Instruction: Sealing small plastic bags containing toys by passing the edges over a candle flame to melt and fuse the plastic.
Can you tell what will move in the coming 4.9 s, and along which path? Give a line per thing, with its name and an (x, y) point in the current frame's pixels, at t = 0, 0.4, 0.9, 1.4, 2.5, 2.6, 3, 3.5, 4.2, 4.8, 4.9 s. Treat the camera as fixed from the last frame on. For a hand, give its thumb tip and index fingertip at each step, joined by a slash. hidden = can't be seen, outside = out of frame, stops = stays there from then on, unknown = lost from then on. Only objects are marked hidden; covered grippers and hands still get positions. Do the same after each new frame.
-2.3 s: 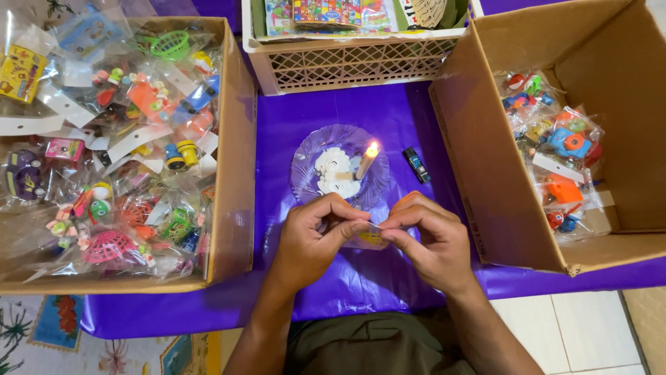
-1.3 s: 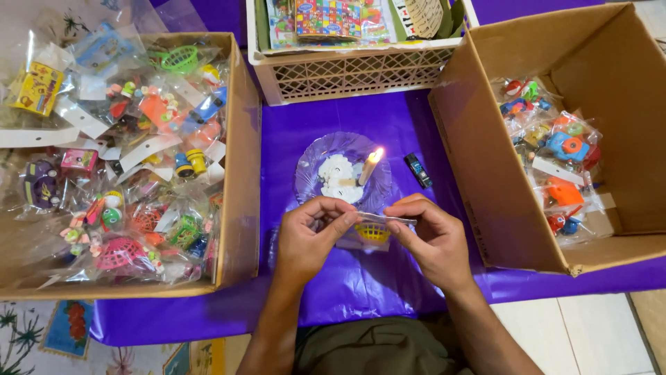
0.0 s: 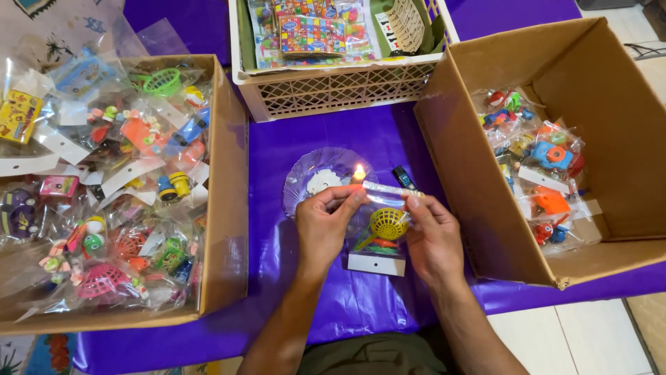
clear bag with yellow toy strainer: (385, 227) (387, 224) (382, 222) (372, 213) (329, 208) (328, 208) (334, 212) (334, 208) (355, 200) (376, 199) (379, 202)
left hand: (365, 190)/(363, 185) (369, 188)/(364, 186) (364, 184)/(359, 182) (350, 178)/(343, 174) (299, 190)/(295, 188) (301, 192)/(297, 190) (302, 194)/(299, 193) (300, 192)/(300, 195) (322, 184)/(321, 185) (349, 179)/(346, 179) (351, 179)/(348, 179)
right hand: (412, 197)/(406, 200) (426, 197)/(418, 199) (420, 193)/(412, 194) (404, 184)/(397, 188) (363, 190)/(360, 189) (364, 192)/(361, 188) (365, 185)/(362, 187) (360, 180)/(361, 183) (383, 175)/(382, 176) (412, 176)/(409, 176) (416, 178)/(412, 178)

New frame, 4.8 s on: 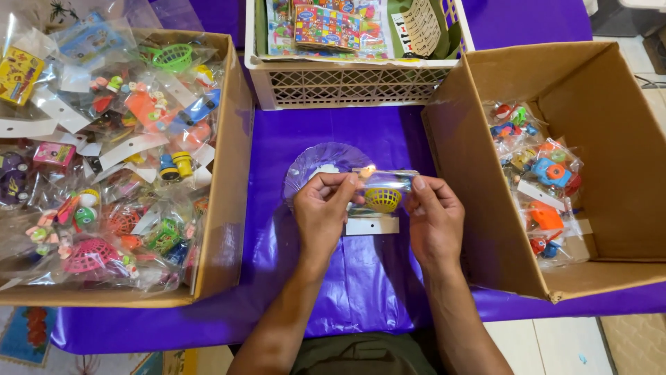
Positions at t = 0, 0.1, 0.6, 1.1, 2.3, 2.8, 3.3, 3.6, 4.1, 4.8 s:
clear bag with yellow toy strainer: (381, 200) (383, 202) (386, 220) (378, 245) (378, 249) (384, 249) (381, 243) (379, 241) (378, 245) (379, 252)
left hand: (356, 177)/(352, 177) (358, 177)/(355, 177) (368, 204)/(363, 201) (375, 244)/(364, 220) (386, 238)/(383, 228) (389, 235)/(380, 215) (369, 223)/(365, 220) (369, 224)/(364, 221) (363, 231)/(365, 224) (362, 253)/(369, 226)
right hand: (418, 180)/(415, 180) (422, 182)/(417, 182) (424, 218)/(419, 200) (395, 240)/(397, 227) (389, 239)/(392, 233) (390, 239)/(392, 232) (391, 233)/(393, 229) (392, 236)/(394, 233) (401, 234)/(396, 225) (414, 234)/(408, 237)

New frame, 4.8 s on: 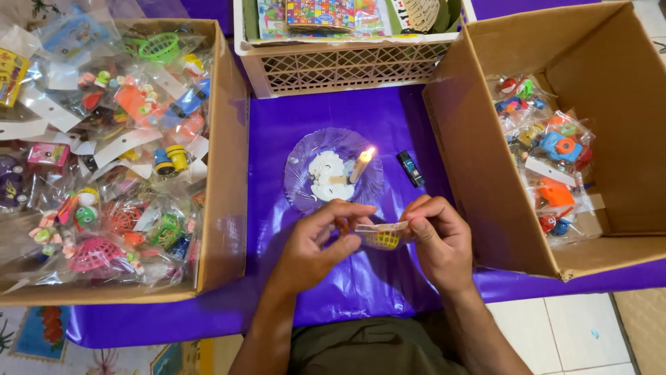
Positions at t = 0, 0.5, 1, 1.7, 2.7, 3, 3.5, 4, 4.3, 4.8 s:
clear bag with yellow toy strainer: (381, 235) (367, 277) (353, 289) (352, 261) (349, 246) (340, 220) (343, 214) (341, 206) (341, 207) (336, 208)
left hand: (363, 238)/(369, 210) (345, 274)/(379, 271) (368, 253)/(374, 258) (359, 238)/(360, 234) (355, 216)/(356, 214) (351, 204)/(348, 184) (340, 189)/(337, 199) (330, 183)/(333, 177) (320, 179)/(325, 183) (311, 174)/(318, 182)
right hand: (416, 215)/(410, 219) (384, 225)/(380, 225) (366, 239)/(361, 242) (388, 252)/(370, 227) (375, 220)/(373, 206) (375, 191)/(371, 193) (376, 189)/(377, 186) (376, 178)/(373, 178) (373, 176)/(371, 177) (365, 168)/(367, 178)

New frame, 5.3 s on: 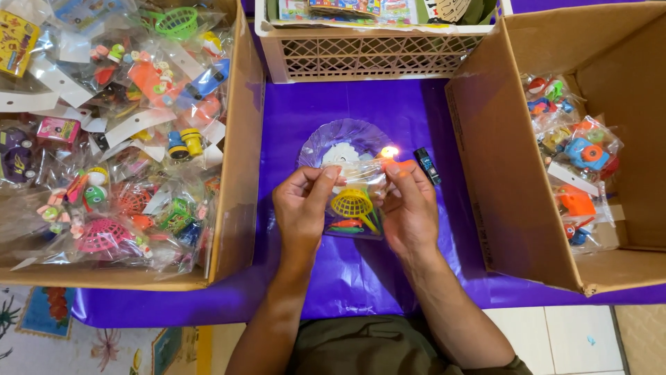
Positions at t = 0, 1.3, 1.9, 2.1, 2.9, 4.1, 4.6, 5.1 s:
clear bag with yellow toy strainer: (353, 202) (374, 196) (384, 193) (374, 194) (364, 192) (408, 196) (403, 194) (385, 188)
left hand: (337, 168)/(338, 178) (352, 164)/(356, 172) (367, 162)/(369, 170) (356, 162)/(359, 170) (342, 165)/(348, 172) (395, 162)/(395, 176) (391, 159)/(390, 172) (370, 152)/(369, 169)
right hand: (387, 163)/(392, 177) (406, 155)/(408, 170) (420, 155)/(418, 168) (410, 156)/(410, 170) (400, 158)/(404, 173) (454, 166)/(455, 182) (447, 167)/(447, 182) (426, 157)/(428, 171)

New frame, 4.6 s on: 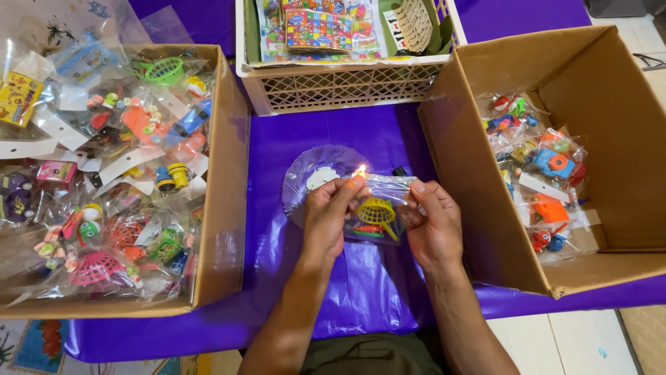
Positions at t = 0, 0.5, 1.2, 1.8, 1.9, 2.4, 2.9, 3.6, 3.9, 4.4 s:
clear bag with yellow toy strainer: (377, 210) (358, 206) (333, 208) (358, 256) (361, 258) (362, 256) (367, 258) (363, 262) (362, 262) (373, 250)
left hand: (362, 179)/(363, 190) (341, 174)/(342, 189) (313, 179)/(316, 192) (354, 242)/(351, 241) (356, 245)/(354, 243) (356, 242)/(352, 246) (362, 245)/(356, 249) (380, 261)/(378, 247) (367, 251)/(361, 249) (378, 277)/(362, 211)
right hand: (415, 183)/(417, 197) (394, 175)/(397, 188) (368, 178)/(370, 192) (388, 238)/(383, 235) (391, 239)/(386, 238) (402, 232)/(393, 229) (401, 239)/(402, 197) (375, 252)/(377, 252) (380, 252)/(381, 225) (373, 250)/(373, 234)

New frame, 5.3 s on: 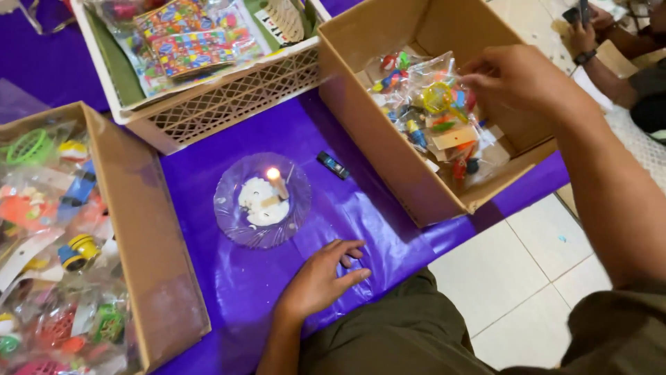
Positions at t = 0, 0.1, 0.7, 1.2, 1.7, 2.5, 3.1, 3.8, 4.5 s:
clear bag with yellow toy strainer: (438, 100) (431, 99) (403, 38) (365, 85) (365, 85) (365, 85) hidden hidden hidden
clear bag with blue toy camera: (459, 99) hidden hidden hidden (416, 89) (401, 81) (401, 81) hidden hidden
clear bag with yellow and blue figures: (78, 252) (78, 252) (78, 252) (78, 252) (78, 252) (78, 252) (78, 252) (78, 252) outside
left hand: (367, 274)/(365, 243) (367, 270)/(365, 238) (363, 270)/(361, 242) (361, 267)/(360, 238) (361, 268)/(361, 239) (347, 304)/(349, 267) outside/(166, 348) outside outside
right hand: (461, 81)/(465, 76) (453, 96)/(461, 74) (410, 53)/(424, 37) (388, 93)/(383, 43) (410, 111)/(393, 84) (379, 94)/(397, 62) (267, 352)/(249, 323) outside outside

